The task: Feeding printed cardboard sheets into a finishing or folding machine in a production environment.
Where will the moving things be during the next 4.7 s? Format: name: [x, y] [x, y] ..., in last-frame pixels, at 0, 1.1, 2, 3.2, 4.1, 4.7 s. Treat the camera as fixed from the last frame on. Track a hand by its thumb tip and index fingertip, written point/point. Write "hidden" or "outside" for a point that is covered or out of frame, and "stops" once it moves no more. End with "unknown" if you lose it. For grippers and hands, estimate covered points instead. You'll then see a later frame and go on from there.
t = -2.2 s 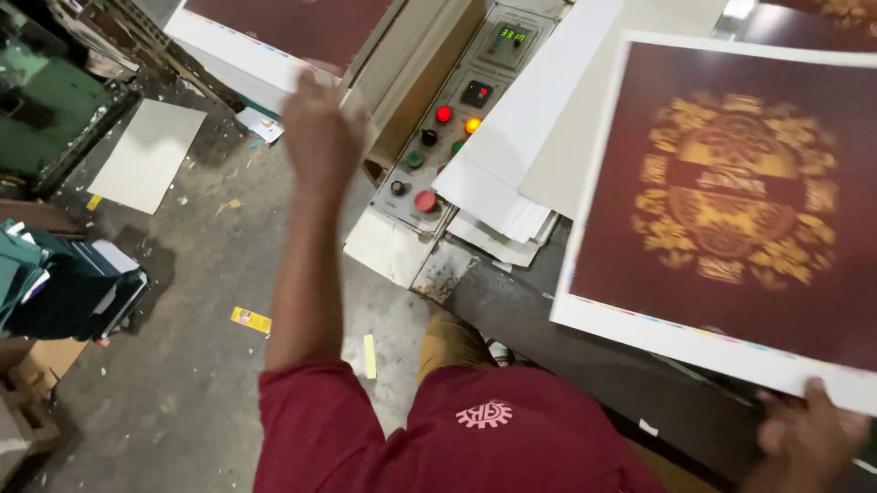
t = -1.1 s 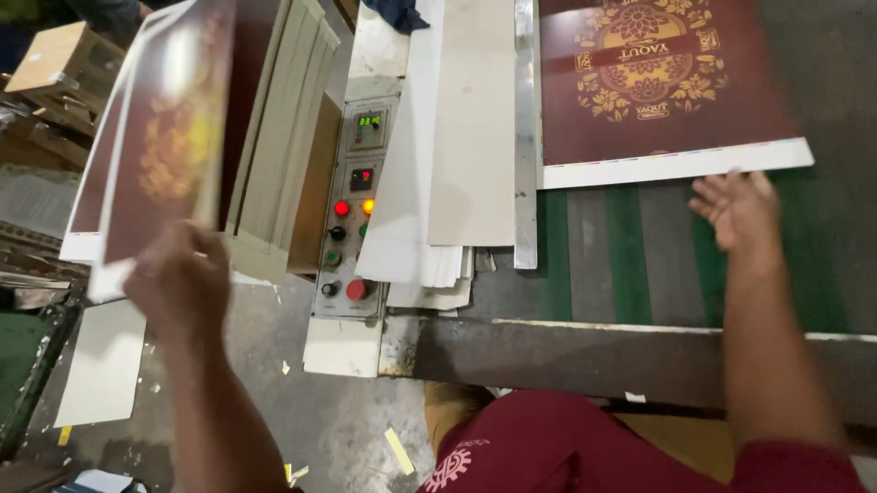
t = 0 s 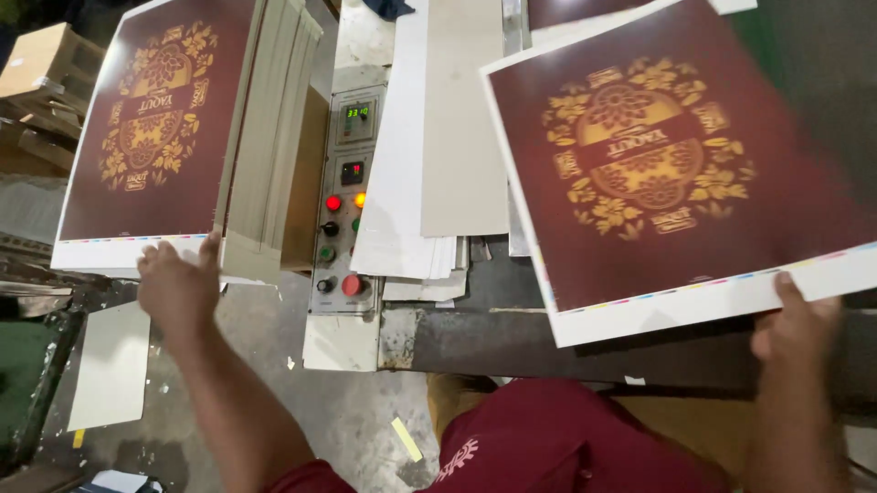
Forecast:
maroon and gold printed sheet: [651, 157] [647, 47] [647, 47] hidden hidden hidden
maroon and gold printed sheet: [158, 116] [221, 171] [647, 149] [654, 58] [654, 58] hidden
maroon and gold printed sheet: hidden [87, 193] [87, 193] [309, 205] [644, 163] [665, 154]
maroon and gold printed sheet: hidden hidden hidden [127, 123] [127, 123] [167, 112]
left hand: [211, 234]/[164, 243] [348, 252]/[350, 250] [225, 222]/[187, 229] [465, 252]/[452, 264] [217, 222]/[181, 231] [162, 215]/[159, 234]
right hand: [773, 277]/[801, 252] [636, 229]/[642, 212] [781, 279]/[782, 270] [573, 285]/[570, 259] [776, 290]/[791, 274] [745, 276]/[758, 264]

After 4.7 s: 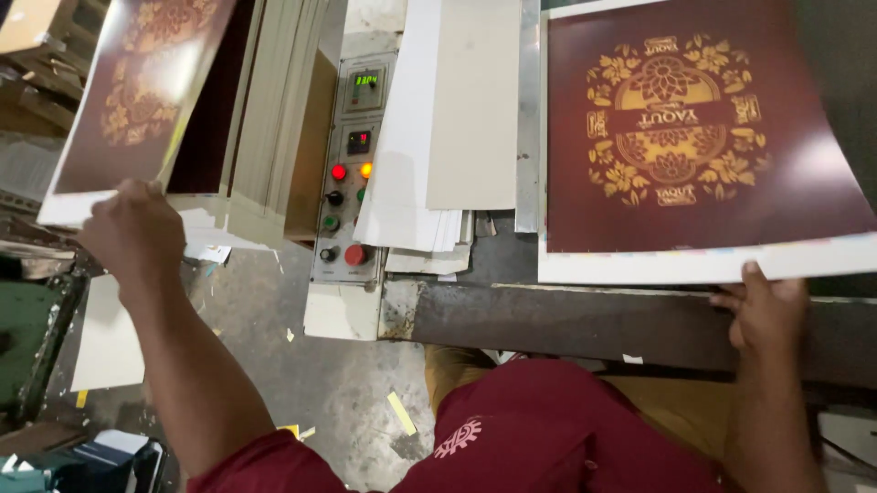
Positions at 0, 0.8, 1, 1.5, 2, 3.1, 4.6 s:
maroon and gold printed sheet: [677, 134] [676, 2] [676, 2] [676, 2] [676, 2] hidden hidden
maroon and gold printed sheet: [148, 75] [321, 182] [378, 171] [586, 124] [692, 134] outside outside
maroon and gold printed sheet: hidden [105, 84] [105, 84] [105, 84] [105, 84] [119, 61] [658, 116]
left hand: [155, 190]/[152, 209] [507, 237]/[499, 236] [576, 245]/[561, 244] [290, 197]/[274, 185] [201, 206]/[162, 206] [168, 229]/[174, 256] [207, 188]/[159, 188]
right hand: [749, 262]/[763, 250] [549, 281]/[543, 251] [532, 296]/[532, 267] [703, 253]/[709, 244] [804, 282]/[819, 270] [704, 107]/[704, 102] [742, 244]/[753, 232]

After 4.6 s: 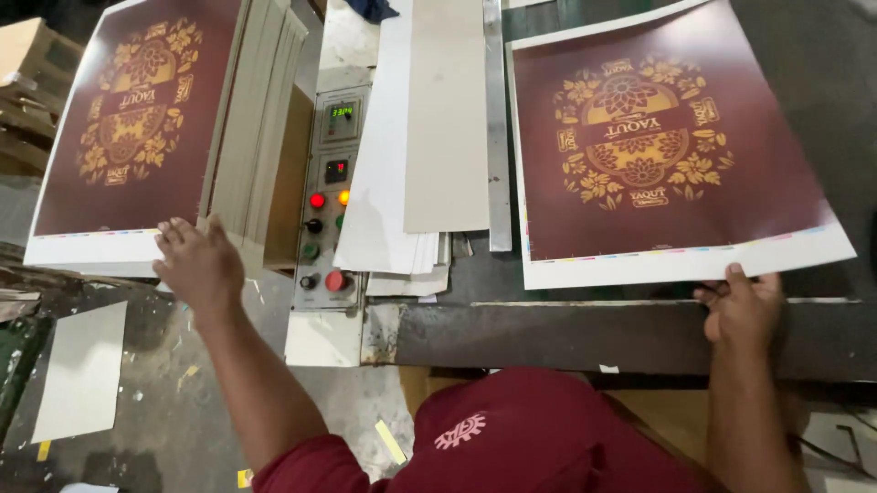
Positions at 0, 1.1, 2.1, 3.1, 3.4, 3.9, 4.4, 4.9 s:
maroon and gold printed sheet: [644, 144] outside hidden hidden hidden hidden hidden hidden
maroon and gold printed sheet: [140, 112] [265, 165] [312, 171] [259, 144] [302, 114] [490, 102] [645, 104] [634, 46]
maroon and gold printed sheet: hidden hidden [463, 191] [637, 7] outside outside hidden hidden
maroon and gold printed sheet: hidden [140, 64] [140, 64] [140, 64] [140, 64] [140, 64] [140, 64] [174, 71]
left hand: [212, 218]/[163, 219] [398, 224]/[398, 226] [376, 221]/[382, 224] [94, 301]/[110, 308] [283, 287]/[280, 287] [611, 209]/[606, 196] [225, 201]/[197, 215] [182, 213]/[172, 232]
right hand: [732, 261]/[740, 249] [519, 246]/[509, 224] [510, 227]/[502, 213] [768, 87]/[769, 83] [702, 79]/[722, 70] [603, 225]/[606, 205] [744, 241]/[757, 228] [712, 149]/[720, 140]

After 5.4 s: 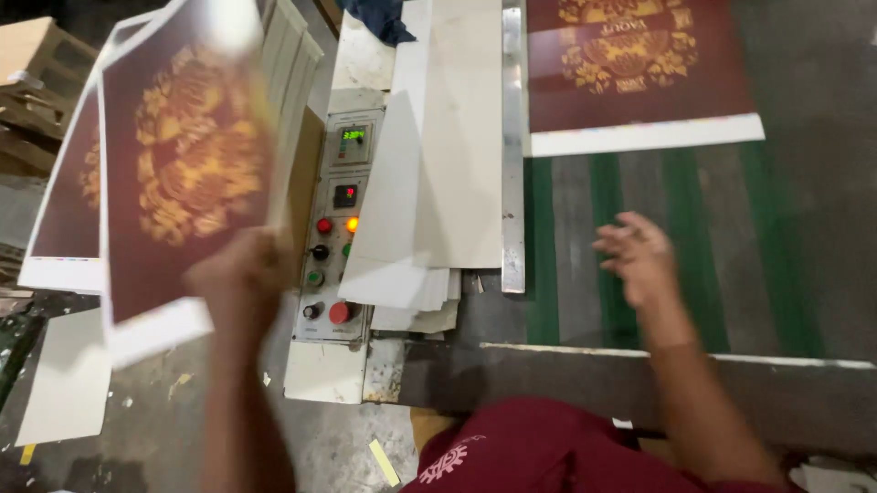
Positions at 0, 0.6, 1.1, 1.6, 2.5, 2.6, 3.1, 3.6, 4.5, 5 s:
maroon and gold printed sheet: [192, 157] [517, 176] [675, 183] [670, 125] [635, 73] [635, 73] hidden hidden hidden hidden
maroon and gold printed sheet: [71, 192] [71, 192] [71, 192] [206, 119] [469, 200] [520, 190] [676, 193] [666, 132] [609, 43] [609, 43]
maroon and gold printed sheet: hidden hidden hidden hidden [142, 135] [142, 135] [142, 135] [175, 120] [386, 227] [607, 229]
left hand: [274, 241]/[273, 254] [404, 231]/[405, 221] [214, 242]/[182, 252] [160, 238]/[156, 256] [480, 268]/[471, 246] [380, 239]/[381, 213] [216, 258]/[190, 270] [174, 250]/[170, 266] [522, 303]/[505, 296] [188, 236]/[127, 233]
right hand: [622, 230]/[625, 216] [625, 296]/[632, 284] [760, 330]/[778, 318] [733, 227]/[742, 217] [578, 306]/[581, 298] [632, 305]/[639, 293] [766, 340]/[792, 323] [723, 236]/[736, 227] [516, 311]/[515, 297] [705, 358]/[722, 342]

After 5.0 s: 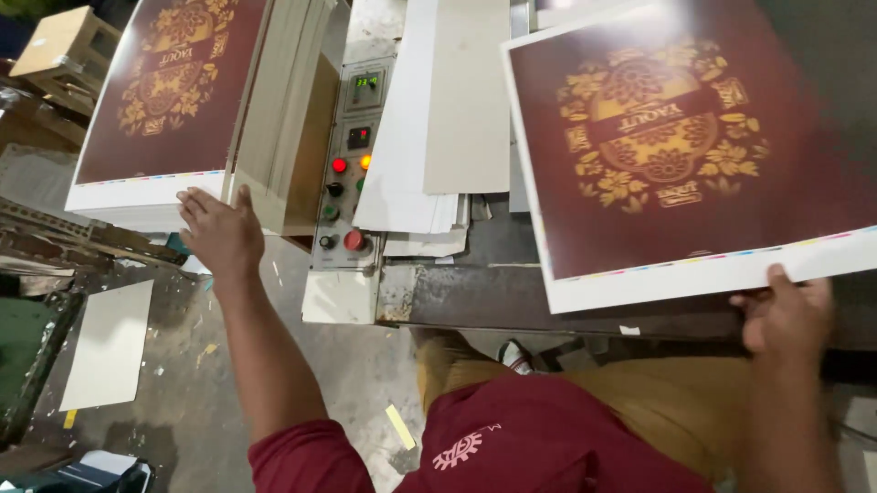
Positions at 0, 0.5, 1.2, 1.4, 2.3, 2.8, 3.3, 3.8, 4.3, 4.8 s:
maroon and gold printed sheet: [660, 134] [657, 105] [631, 24] [631, 24] [631, 24] hidden hidden hidden hidden hidden
maroon and gold printed sheet: [175, 66] [175, 66] [155, 83] [163, 95] [357, 117] [647, 54] outside outside outside hidden
maroon and gold printed sheet: hidden hidden hidden hidden [157, 70] [157, 70] [185, 67] [174, 103] [184, 137] [410, 103]
maroon and gold printed sheet: hidden hidden hidden hidden hidden hidden hidden hidden [290, 122] [236, 158]
left hand: [242, 185]/[185, 186] [208, 199]/[191, 215] [170, 206]/[167, 211] [188, 198]/[176, 200] [525, 220]/[510, 204] [266, 188]/[199, 180] [241, 202]/[233, 211] [232, 180]/[221, 201] [207, 128]/[223, 150] [578, 190]/[552, 159]
right hand: [768, 265]/[783, 248] [748, 208]/[760, 194] [668, 216]/[681, 194] [609, 237]/[609, 216] [508, 234]/[510, 216] [773, 196]/[791, 177] [767, 91]/[772, 82] [663, 130]/[667, 116] [526, 187]/[516, 163] [582, 208]/[586, 188]

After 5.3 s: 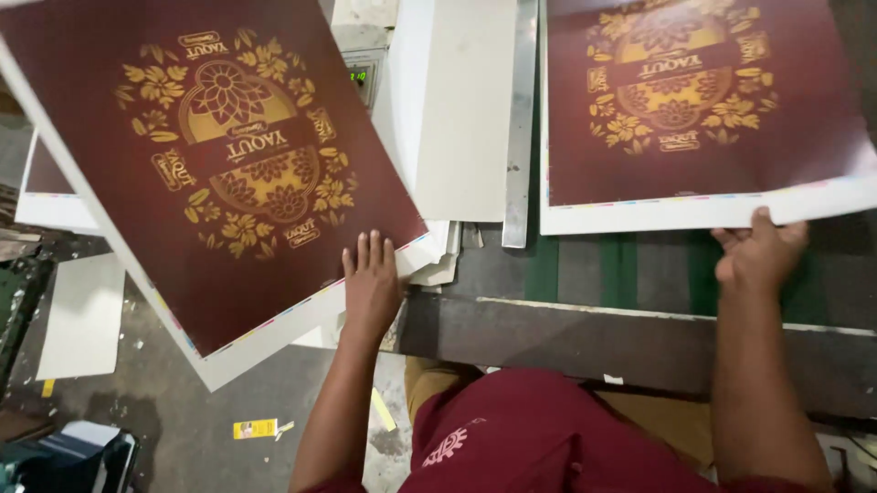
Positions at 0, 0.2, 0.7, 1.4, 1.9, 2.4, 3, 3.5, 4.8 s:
maroon and gold printed sheet: [682, 75] [665, 42] outside outside hidden hidden hidden hidden hidden
maroon and gold printed sheet: [236, 151] [244, 151] [269, 155] [595, 146] [667, 120] [645, 36] [647, 6] [647, 6] hidden
maroon and gold printed sheet: [48, 171] [48, 171] [48, 171] [48, 171] [48, 171] [119, 76] [209, 108] [480, 135] outside
maroon and gold printed sheet: hidden hidden hidden hidden hidden hidden outside outside [48, 136]
left hand: [406, 279]/[385, 240] [393, 275]/[389, 252] [450, 266]/[443, 254] [246, 211]/[247, 210] [177, 217]/[158, 226] [123, 223]/[122, 231] [375, 207]/[371, 212] [405, 216]/[393, 198] [236, 233]/[242, 241]
right hand: [762, 203]/[782, 187] [738, 153]/[749, 142] [630, 162]/[637, 142] [744, 283]/[761, 264] [786, 262]/[804, 245] [743, 138]/[758, 126] [540, 255]/[538, 226] [621, 243]/[627, 226] [661, 179]/[668, 168]

